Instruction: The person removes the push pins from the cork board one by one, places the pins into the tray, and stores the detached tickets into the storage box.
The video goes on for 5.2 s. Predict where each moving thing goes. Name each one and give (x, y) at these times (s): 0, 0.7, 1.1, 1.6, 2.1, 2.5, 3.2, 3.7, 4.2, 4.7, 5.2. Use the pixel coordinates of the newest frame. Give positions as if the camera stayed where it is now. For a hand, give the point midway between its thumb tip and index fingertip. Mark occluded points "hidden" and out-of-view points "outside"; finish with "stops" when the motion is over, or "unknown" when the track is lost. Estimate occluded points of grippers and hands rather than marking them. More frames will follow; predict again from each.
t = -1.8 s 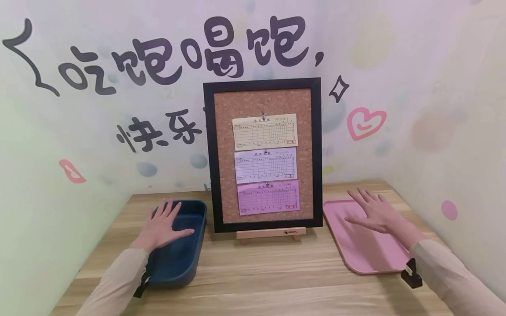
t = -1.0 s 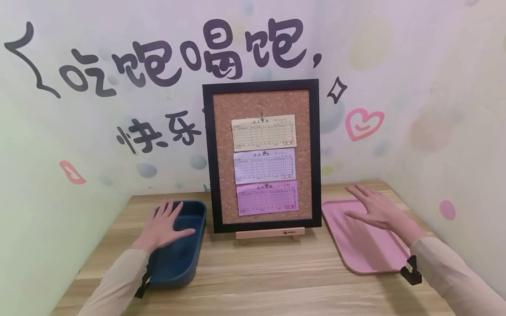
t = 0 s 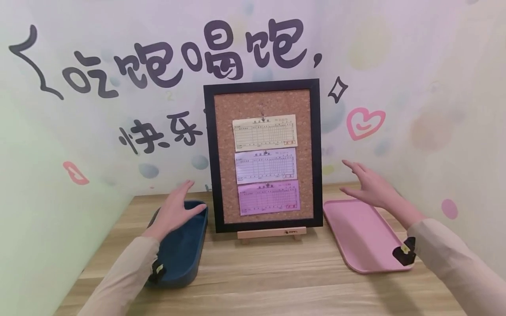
left hand: (199, 193) (220, 167) (225, 155) (226, 148) (232, 146) (230, 144) (231, 141) (235, 138) (239, 140) stops
right hand: (341, 175) (324, 148) (306, 136) (288, 127) (276, 126) (271, 125) (267, 124) (267, 123) (268, 122) (264, 119) (263, 118)

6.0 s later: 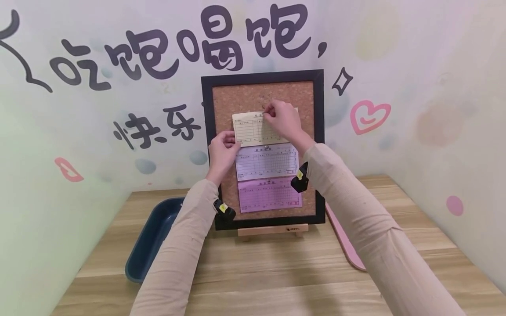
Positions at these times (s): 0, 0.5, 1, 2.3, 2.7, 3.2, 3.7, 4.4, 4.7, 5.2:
yellow paper ticket: (266, 127) (265, 127) (265, 127) (230, 141) (218, 152) (194, 171) (169, 191) (160, 215) (162, 220) (171, 227)
small metal push pin: (264, 112) (265, 112) (265, 117) (296, 146) (310, 157) (330, 172) (343, 189) (351, 204) (353, 209) (351, 215)
left hand: (237, 139) (236, 138) (235, 137) (197, 152) (183, 164) (161, 184) (135, 207) (128, 230) (134, 235) (142, 237)
right hand: (265, 114) (264, 115) (265, 119) (297, 148) (310, 159) (330, 174) (342, 190) (350, 205) (352, 210) (350, 216)

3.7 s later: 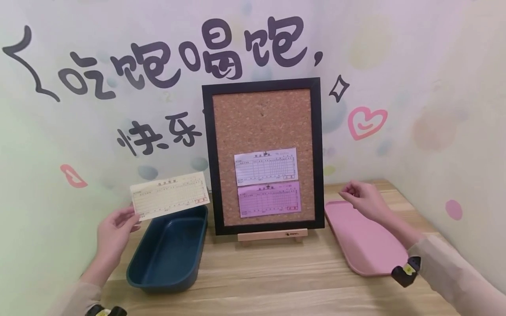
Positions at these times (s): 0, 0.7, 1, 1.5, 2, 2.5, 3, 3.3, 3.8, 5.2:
yellow paper ticket: (170, 196) (161, 221) (163, 226) (170, 236) (171, 239) (174, 244) (177, 245) (178, 246) (178, 247) (167, 262)
small metal push pin: (340, 193) (349, 208) (351, 213) (349, 219) (348, 224) (350, 229) (352, 243) stops
left hand: (138, 211) (130, 235) (136, 239) (144, 240) (153, 246) (161, 250) (164, 251) (165, 250) (163, 253) (170, 236)
right hand: (340, 194) (348, 209) (350, 214) (349, 219) (348, 223) (350, 229) (351, 242) (351, 244) (351, 244) (351, 221)

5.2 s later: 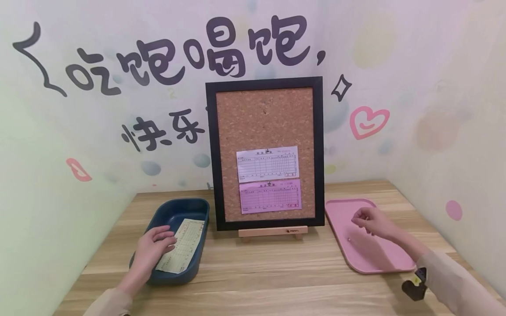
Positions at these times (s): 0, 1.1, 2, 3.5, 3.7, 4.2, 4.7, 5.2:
left hand: (172, 231) (236, 178) (238, 160) (243, 175) stops
right hand: (351, 220) (317, 164) (282, 145) (267, 151) stops

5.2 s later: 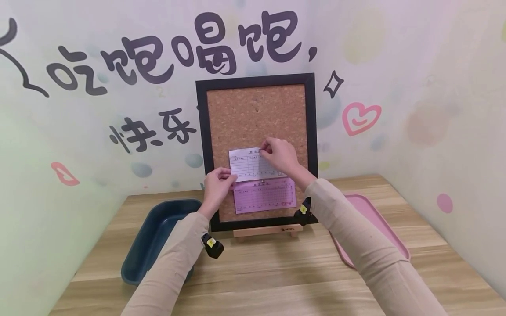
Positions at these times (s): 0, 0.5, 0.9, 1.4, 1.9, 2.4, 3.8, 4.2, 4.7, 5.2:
white paper ticket: (260, 164) (260, 164) (260, 164) (258, 163) (246, 163) (227, 167) (159, 210) (158, 218) (167, 229) (169, 232)
small metal push pin: (261, 149) (261, 149) (262, 149) (262, 152) (269, 160) (291, 171) (338, 213) (342, 221) (346, 226) (347, 229)
left hand: (234, 174) (235, 174) (234, 175) (232, 174) (220, 175) (202, 182) (138, 231) (135, 235) (144, 243) (152, 245)
right hand: (261, 151) (261, 151) (261, 151) (261, 154) (271, 161) (291, 173) (338, 215) (343, 222) (346, 227) (347, 230)

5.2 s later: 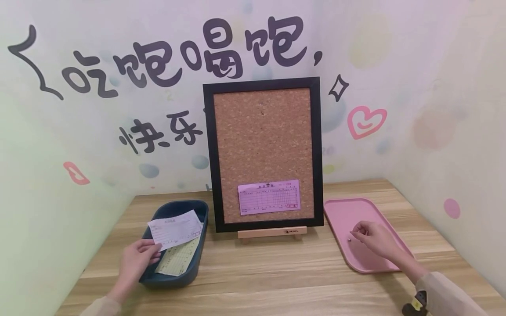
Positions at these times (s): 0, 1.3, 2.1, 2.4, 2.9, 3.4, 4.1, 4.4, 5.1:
white paper ticket: (176, 231) (181, 247) stops
small metal push pin: (351, 232) (350, 245) (350, 245) (350, 245) (350, 245) (350, 245) hidden hidden hidden
left hand: (158, 244) (169, 255) (171, 247) (184, 232) (208, 216) (227, 203) (237, 202) (239, 202) (241, 206)
right hand: (351, 233) (350, 247) (351, 244) (351, 229) (338, 217) (322, 202) (288, 188) (279, 187) (269, 186)

